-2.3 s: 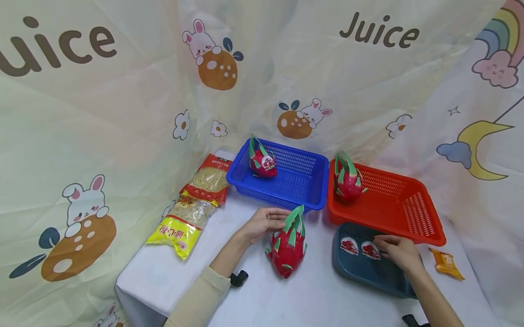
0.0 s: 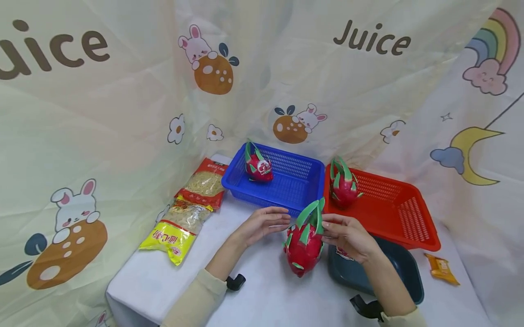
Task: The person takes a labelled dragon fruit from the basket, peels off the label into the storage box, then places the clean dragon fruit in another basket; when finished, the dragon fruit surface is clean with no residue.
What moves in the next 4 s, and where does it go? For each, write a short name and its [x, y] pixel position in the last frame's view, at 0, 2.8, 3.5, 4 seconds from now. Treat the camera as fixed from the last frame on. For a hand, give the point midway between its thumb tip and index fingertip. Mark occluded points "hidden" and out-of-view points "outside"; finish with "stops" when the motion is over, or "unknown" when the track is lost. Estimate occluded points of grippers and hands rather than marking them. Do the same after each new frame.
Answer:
red dragon fruit: [304, 247] hidden [374, 198] [374, 198]
left hand: [286, 215] [326, 218] [323, 221] [306, 213]

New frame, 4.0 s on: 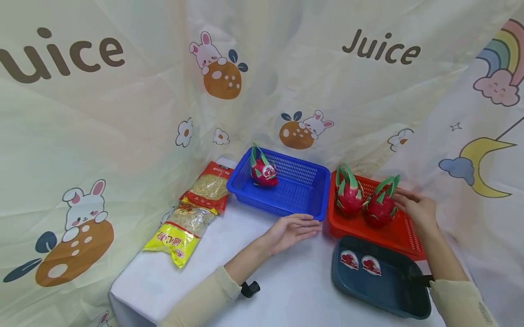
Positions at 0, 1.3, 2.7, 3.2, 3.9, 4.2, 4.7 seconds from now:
red dragon fruit: [264, 173] [264, 173] [262, 173] [266, 175] [270, 177] [277, 174] [286, 178]
left hand: [311, 219] [226, 193] [223, 190] stops
right hand: [398, 191] [308, 166] [254, 151] [256, 160] [277, 157] [285, 153] [301, 152]

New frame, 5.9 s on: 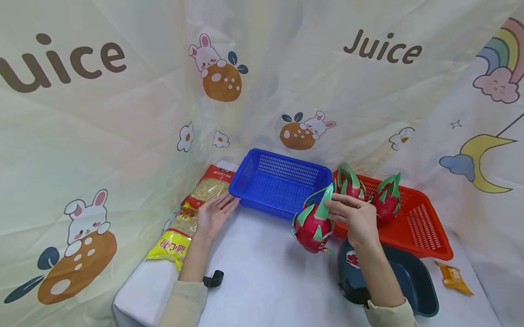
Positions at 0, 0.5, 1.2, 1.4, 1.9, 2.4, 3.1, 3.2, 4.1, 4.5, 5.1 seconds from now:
red dragon fruit: [313, 227] [313, 245] [308, 260] [307, 260] [303, 257] [302, 254] [297, 253] stops
red and white sticker label: hidden hidden hidden hidden [314, 268] [311, 264] [298, 260] stops
left hand: [224, 194] [225, 193] [224, 194] [224, 194] [225, 193] [268, 215] [296, 228] stops
right hand: [333, 196] [331, 216] [322, 234] [320, 234] [313, 226] [308, 225] [313, 235] [313, 238] [307, 257] stops

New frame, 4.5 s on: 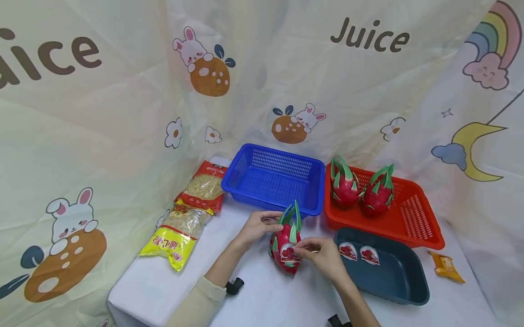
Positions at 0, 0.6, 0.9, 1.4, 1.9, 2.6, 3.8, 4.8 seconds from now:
red and white sticker label: [290, 254] [290, 254] [291, 254] [299, 250] [328, 243] [352, 252] [353, 274] [354, 274]
right hand: [297, 251] [299, 249] [299, 248] [307, 241] [337, 237] [361, 249] [364, 269] [367, 266]

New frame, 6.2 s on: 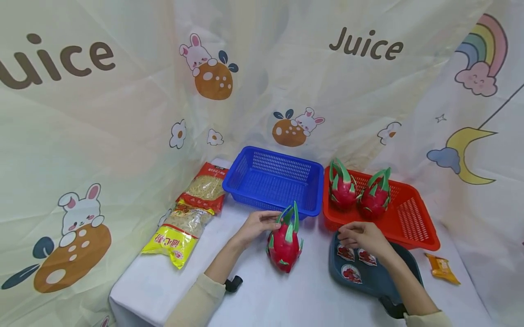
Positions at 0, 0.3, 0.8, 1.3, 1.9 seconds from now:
right hand: [343, 232] [320, 222] [302, 220] [297, 222] [306, 216]

